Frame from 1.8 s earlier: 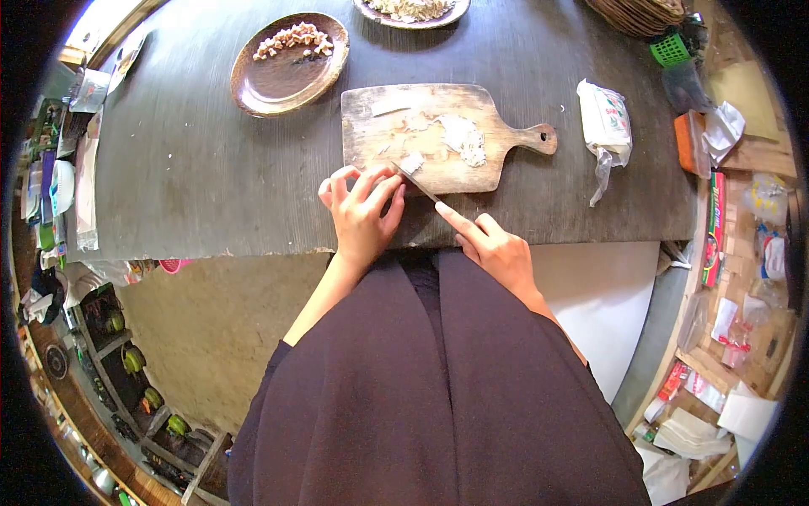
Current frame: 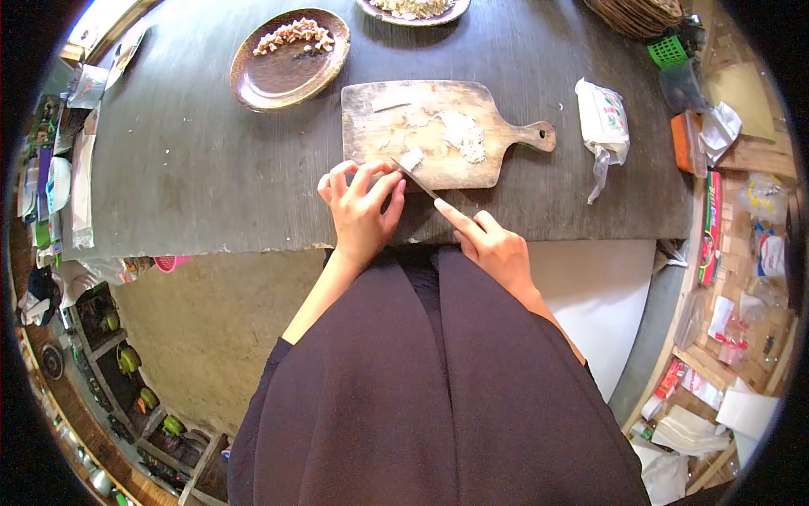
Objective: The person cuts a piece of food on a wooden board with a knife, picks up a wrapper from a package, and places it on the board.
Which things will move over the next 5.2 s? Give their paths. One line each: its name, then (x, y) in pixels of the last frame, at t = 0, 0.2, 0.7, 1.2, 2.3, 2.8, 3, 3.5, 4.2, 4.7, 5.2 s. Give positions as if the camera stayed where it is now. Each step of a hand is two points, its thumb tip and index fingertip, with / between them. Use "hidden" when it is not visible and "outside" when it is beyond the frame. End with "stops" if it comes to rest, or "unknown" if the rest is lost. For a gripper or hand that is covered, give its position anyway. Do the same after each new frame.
kitchen knife with dark handle: (430, 192) (429, 191) (431, 193) (432, 190) (452, 185) (456, 175) (477, 164) (417, 169) (475, 170) (502, 152) (491, 126)
pale thin wrapper strip: (407, 162) (408, 161) (408, 162) (409, 159) (417, 159) (451, 140) hidden hidden hidden hidden hidden
left hand: (398, 187)/(397, 178) (399, 187)/(397, 178) (399, 187)/(397, 178) (397, 185)/(398, 178) (405, 189)/(406, 171) (383, 163)/(385, 152) (378, 153)/(381, 140) (342, 149)/(343, 135) (386, 117)/(384, 91) (385, 106)/(384, 94) (388, 109)/(387, 101)
right hand: (458, 234)/(439, 201) (457, 231)/(439, 198) (458, 234)/(441, 199) (460, 233)/(441, 198) (476, 231)/(465, 190) (473, 215)/(466, 173) (488, 207)/(484, 167) (433, 213)/(422, 172) (477, 218)/(486, 177) (503, 188)/(521, 140) (510, 157)/(515, 114)

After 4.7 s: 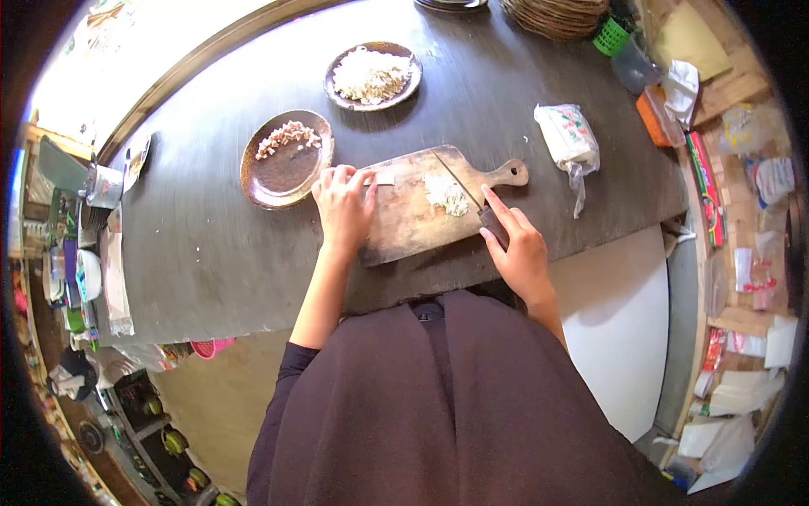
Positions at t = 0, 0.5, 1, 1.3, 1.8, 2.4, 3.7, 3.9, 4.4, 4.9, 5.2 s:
kitchen knife with dark handle: (475, 201) (461, 182) stops
pale thin wrapper strip: (380, 178) (376, 187) (439, 222) (445, 236) (452, 234) (445, 230) (444, 222) (442, 218) (422, 221) (398, 229) (402, 225)
left hand: (374, 187)/(370, 177) (376, 190)/(373, 184) (432, 227)/(430, 219) (437, 241)/(442, 227) (446, 244)/(442, 233) (437, 236)/(433, 227) (450, 232)/(443, 219) (440, 227)/(434, 220) (412, 224)/(408, 224) (386, 249)/(385, 232) (394, 253)/(398, 229)
right hand: (485, 231)/(486, 187) (484, 203)/(477, 166) (448, 217)/(447, 208) (451, 222)/(448, 216) (457, 230)/(456, 223) (453, 233)/(453, 223) (453, 217)/(455, 211) (450, 217)/(453, 210) (435, 220)/(434, 217) (406, 228)/(411, 223) (427, 216)/(431, 205)

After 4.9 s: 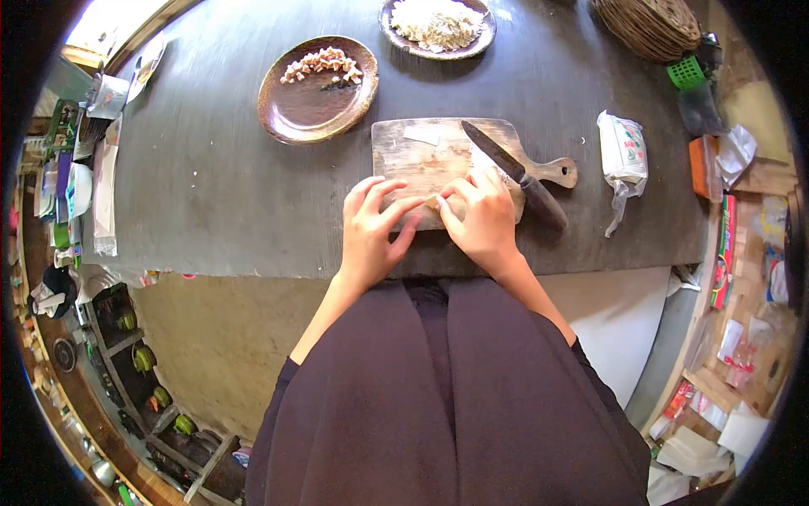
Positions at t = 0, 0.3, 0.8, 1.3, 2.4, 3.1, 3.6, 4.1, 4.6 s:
kitchen knife with dark handle: (512, 170) (512, 170) (524, 169) (473, 209) (463, 226) stops
left hand: (413, 219)/(417, 201) (420, 224)/(432, 201) (431, 208)/(433, 201) stops
right hand: (442, 202)/(448, 198) (468, 195)/(476, 184) (532, 198)/(536, 171) (491, 252)/(485, 216) (480, 267)/(468, 234) (485, 271)/(462, 235) (484, 268)/(468, 235) (486, 275)/(467, 241) (478, 279)/(466, 237)

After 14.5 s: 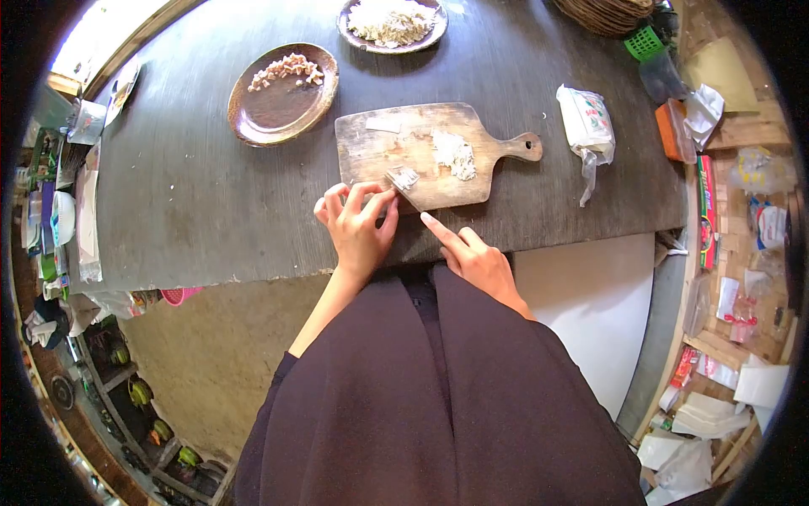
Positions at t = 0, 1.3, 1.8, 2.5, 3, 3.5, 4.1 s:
kitchen knife with dark handle: (420, 211) (419, 210) (418, 212) (431, 198) (465, 179) (484, 184) (494, 159)
pale thin wrapper strip: (402, 180) (403, 180) (402, 180) (414, 173) (457, 156) hidden hidden
pale thin wrapper strip: (383, 123) (383, 123) (383, 123) (383, 123) (383, 123) (381, 117) (399, 141)
left hand: (391, 203)/(389, 196) (391, 206)/(390, 196) (392, 206)/(390, 196) (374, 200)/(373, 186) (380, 153)/(375, 124) (374, 124)/(368, 111) (403, 144)/(396, 139)
right hand: (441, 251)/(425, 215) (446, 251)/(429, 214) (447, 252)/(427, 215) (452, 240)/(438, 199) (480, 226)/(474, 186) (490, 218)/(498, 170) (499, 189)/(510, 145)

